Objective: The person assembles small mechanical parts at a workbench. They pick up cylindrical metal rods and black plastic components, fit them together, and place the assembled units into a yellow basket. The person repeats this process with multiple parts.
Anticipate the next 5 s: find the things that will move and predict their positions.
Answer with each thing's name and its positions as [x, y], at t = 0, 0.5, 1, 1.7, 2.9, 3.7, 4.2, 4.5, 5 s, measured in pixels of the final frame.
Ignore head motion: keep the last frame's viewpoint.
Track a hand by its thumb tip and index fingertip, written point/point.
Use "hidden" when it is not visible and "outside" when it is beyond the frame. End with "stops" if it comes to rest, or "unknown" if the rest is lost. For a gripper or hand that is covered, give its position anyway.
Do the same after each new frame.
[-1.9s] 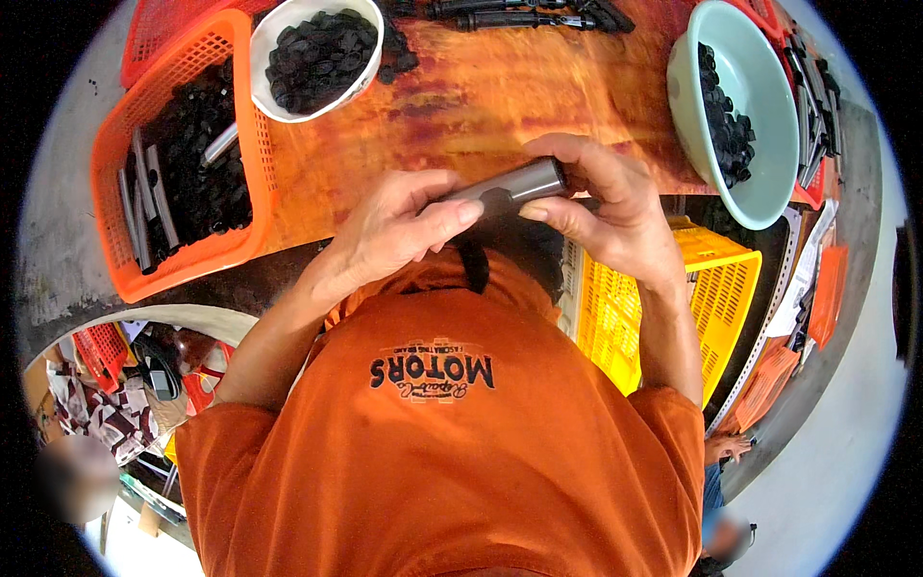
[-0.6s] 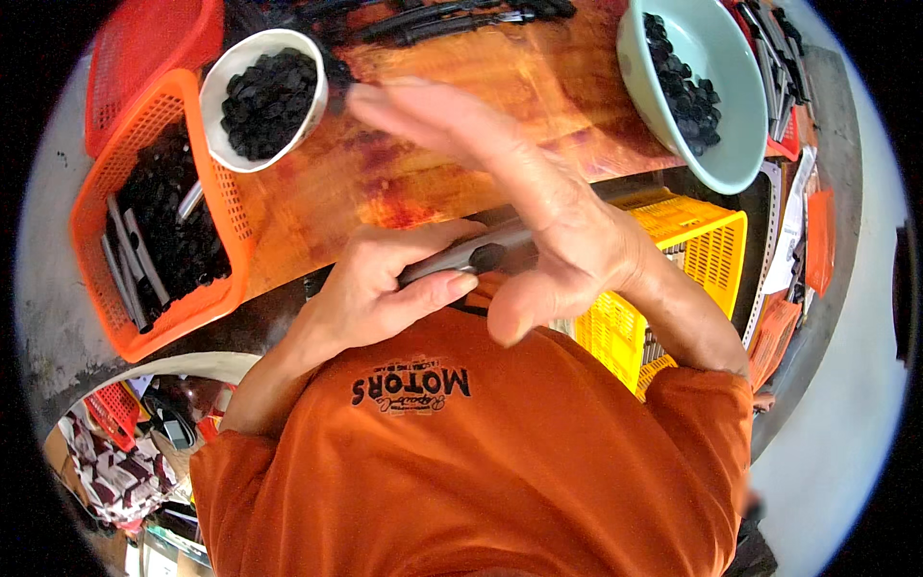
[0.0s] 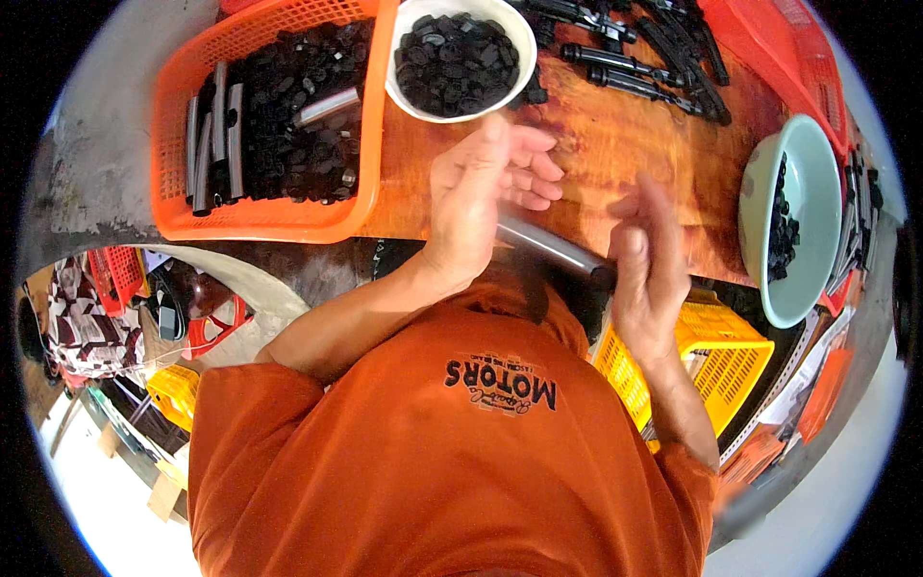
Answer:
gray metal tube with black fittings: [548, 247] [549, 292] [567, 334] [645, 196] [720, 185] [716, 180] [716, 176] [719, 177] [720, 198]
gray metal tube with oval hole: [235, 141] [235, 141] [235, 141] [235, 141] [235, 141] [248, 121] [201, 142] [194, 150] [502, 202]
left hand: [476, 117]/[546, 146] [538, 319]/[566, 280] [546, 354]/[594, 310] [649, 201]/[648, 184] [203, 122]/[203, 105] [256, 116]/[234, 108] [201, 105]/[202, 109] [172, 118]/[210, 100] [517, 161]/[533, 167]
right hand: [625, 228]/[641, 177] [632, 294]/[616, 194] [602, 442]/[651, 237] [642, 216]/[678, 197] [711, 197]/[734, 183] [707, 203]/[732, 189] [708, 203]/[737, 187] [700, 184]/[728, 160] [635, 108]/[645, 82]

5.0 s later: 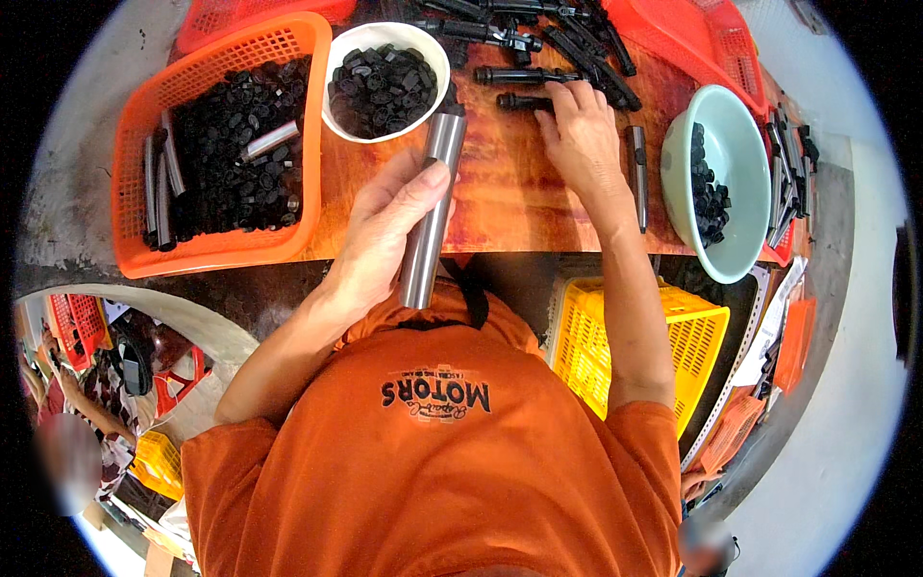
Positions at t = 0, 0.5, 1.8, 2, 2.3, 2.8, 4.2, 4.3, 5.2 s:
gray metal tube with oval hole: [431, 209] [427, 205] [418, 163] [442, 194] [447, 181] [474, 160] [449, 165] [454, 168] [463, 168]
long black plastic insert: [545, 102] [539, 122] [532, 157] [548, 171] [572, 168] [525, 192] [519, 187] stops
left hand: [437, 166]/[454, 172] [441, 177]/[445, 178] [462, 144]/[450, 137] [491, 183]/[479, 157] [495, 171]/[483, 159] [525, 136]/[513, 137] [453, 110]/[488, 126] [479, 120]/[489, 132] [513, 146]/[498, 139]
right hand: [546, 112]/[554, 87] [560, 130]/[545, 104] [575, 203]/[550, 193] [556, 173]/[531, 166] [568, 185]/[548, 188] [532, 204]/[503, 218] [526, 205]/[502, 201] [526, 207]/[502, 203] [517, 201]/[495, 219]

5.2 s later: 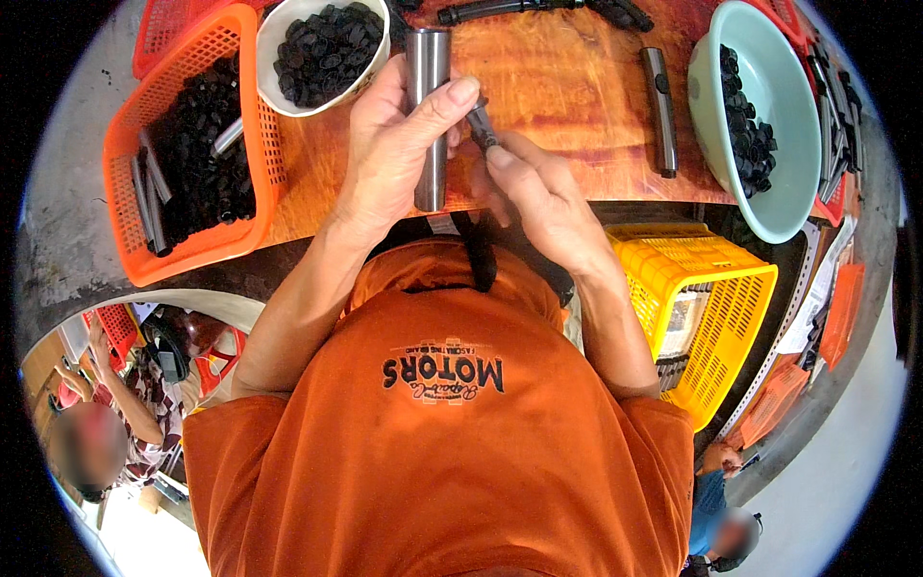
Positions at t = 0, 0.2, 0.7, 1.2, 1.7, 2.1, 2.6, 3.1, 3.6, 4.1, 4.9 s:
gray metal tube with oval hole: [428, 118] [424, 119] [414, 123] [371, 113] [398, 117] [409, 122] [410, 87] [459, 93] [423, 102] [392, 108] [393, 105]
long black plastic insert: [486, 137] [483, 136] [475, 141] [493, 166] [457, 204] [474, 208] [502, 215] [518, 188] hidden hidden hidden
left hand: [470, 83]/[457, 79] [465, 82]/[451, 75] [456, 88]/[435, 77] [287, 47]/[379, 73] [317, 16]/[370, 49] [351, 20]/[396, 69] [326, 6]/[388, 33] [372, 18]/[453, 50] [314, 47]/[426, 60] [283, 60]/[400, 78] [287, 61]/[399, 74]
right hand: [494, 149]/[475, 172] [493, 149]/[477, 169] [487, 154]/[471, 174] [506, 184]/[488, 200] [470, 220]/[461, 237] [465, 201]/[446, 222] [617, 241]/[574, 116] [585, 194]/[619, 103] [492, 194]/[487, 209] [497, 193]/[470, 228] [499, 181]/[469, 229]

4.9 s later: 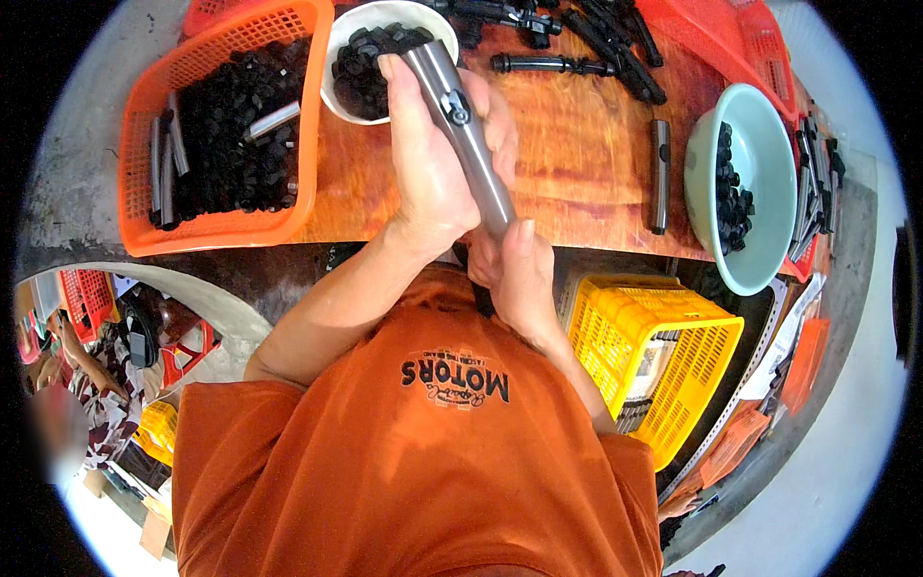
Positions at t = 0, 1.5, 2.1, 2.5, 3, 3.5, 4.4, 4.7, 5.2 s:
gray metal tube with oval hole: [463, 138] [518, 157] [525, 162] [451, 209] [426, 223] [403, 216] [473, 206] [478, 207] [482, 206]
left hand: [375, 68]/[474, 113] [455, 68]/[541, 136] [478, 81]/[544, 136] [428, 134]/[471, 182] [400, 154]/[444, 198] [366, 150]/[420, 186] [432, 141]/[486, 155] [440, 150]/[495, 162] [459, 144]/[518, 166]
right hand: [529, 222]/[488, 260] [575, 298]/[625, 220] [520, 276]/[575, 231] [600, 194]/[608, 186] [391, 55]/[390, 46] [387, 74]/[387, 60] [490, 199]/[502, 182] [503, 198]/[513, 183] [501, 207]/[509, 180]

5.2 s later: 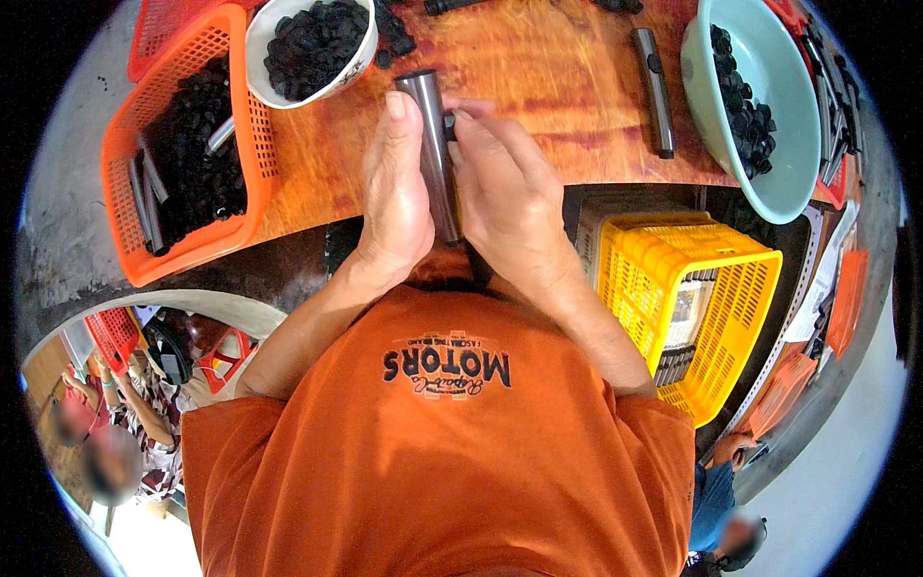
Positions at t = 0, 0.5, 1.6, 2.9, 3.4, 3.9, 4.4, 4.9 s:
gray metal tube with oval hole: [434, 156] [439, 152] [438, 164] [439, 168] [486, 154] [541, 195] [540, 183] [531, 183]
small black oval button: [450, 127] [455, 115] [458, 130] [452, 133] [500, 135] [528, 152] [548, 166] hidden
left hand: [386, 96]/[470, 104] [394, 89]/[456, 91] [408, 87]/[470, 102] [406, 90]/[464, 98] [463, 97]/[504, 107] [557, 146]/[531, 119] [563, 144]/[530, 100] [581, 96]/[574, 52]
right hand: [462, 153]/[460, 121] [463, 130]/[462, 116] [467, 164]/[468, 131] [432, 198]/[461, 124] [474, 200]/[510, 131] [554, 208]/[541, 177] [536, 207]/[538, 208] [533, 203]/[530, 220]

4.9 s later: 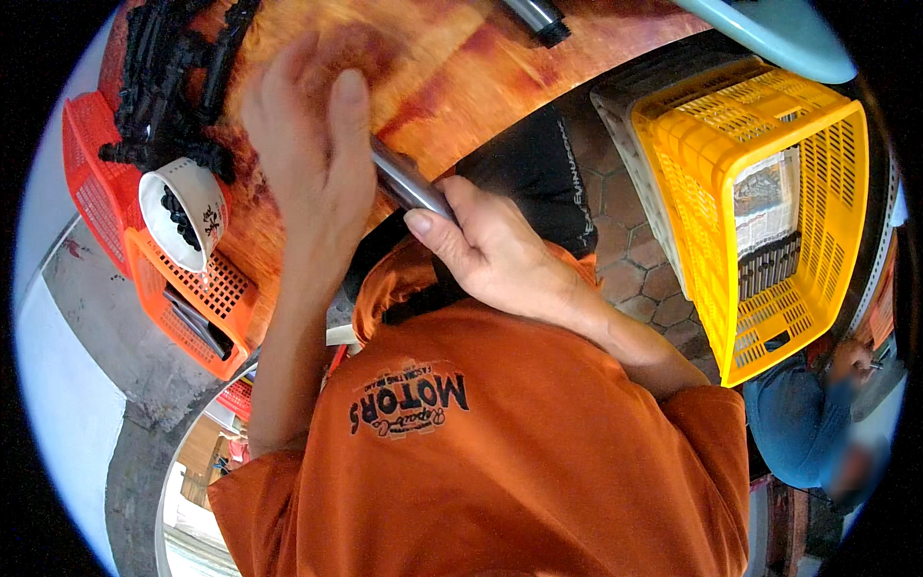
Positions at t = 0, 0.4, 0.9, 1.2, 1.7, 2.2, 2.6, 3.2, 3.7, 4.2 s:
gray metal tube with oval hole: [412, 188] [422, 199] [425, 194] [422, 196] [425, 195] [422, 188] [392, 153] [310, 146] [270, 184] [275, 195]
small black oval button: hidden hidden hidden hidden hidden hidden [390, 124] [304, 129] [259, 149] [277, 168]
left hand: [355, 74]/[309, 36] [381, 49]/outside [388, 49]/outside [375, 58]/outside [372, 52]/outside [393, 47]/outside [218, 107]/[247, 42] [318, 135]/[338, 143] [259, 179]/[299, 176] [286, 207]/[303, 181]
right hand: [412, 221]/[446, 220] [403, 222]/[436, 222] [399, 214]/[437, 223] [398, 221]/[438, 222] [402, 223]/[437, 226] [406, 196]/[439, 244] [410, 215]/[433, 152] [344, 204]/[338, 140] unknown

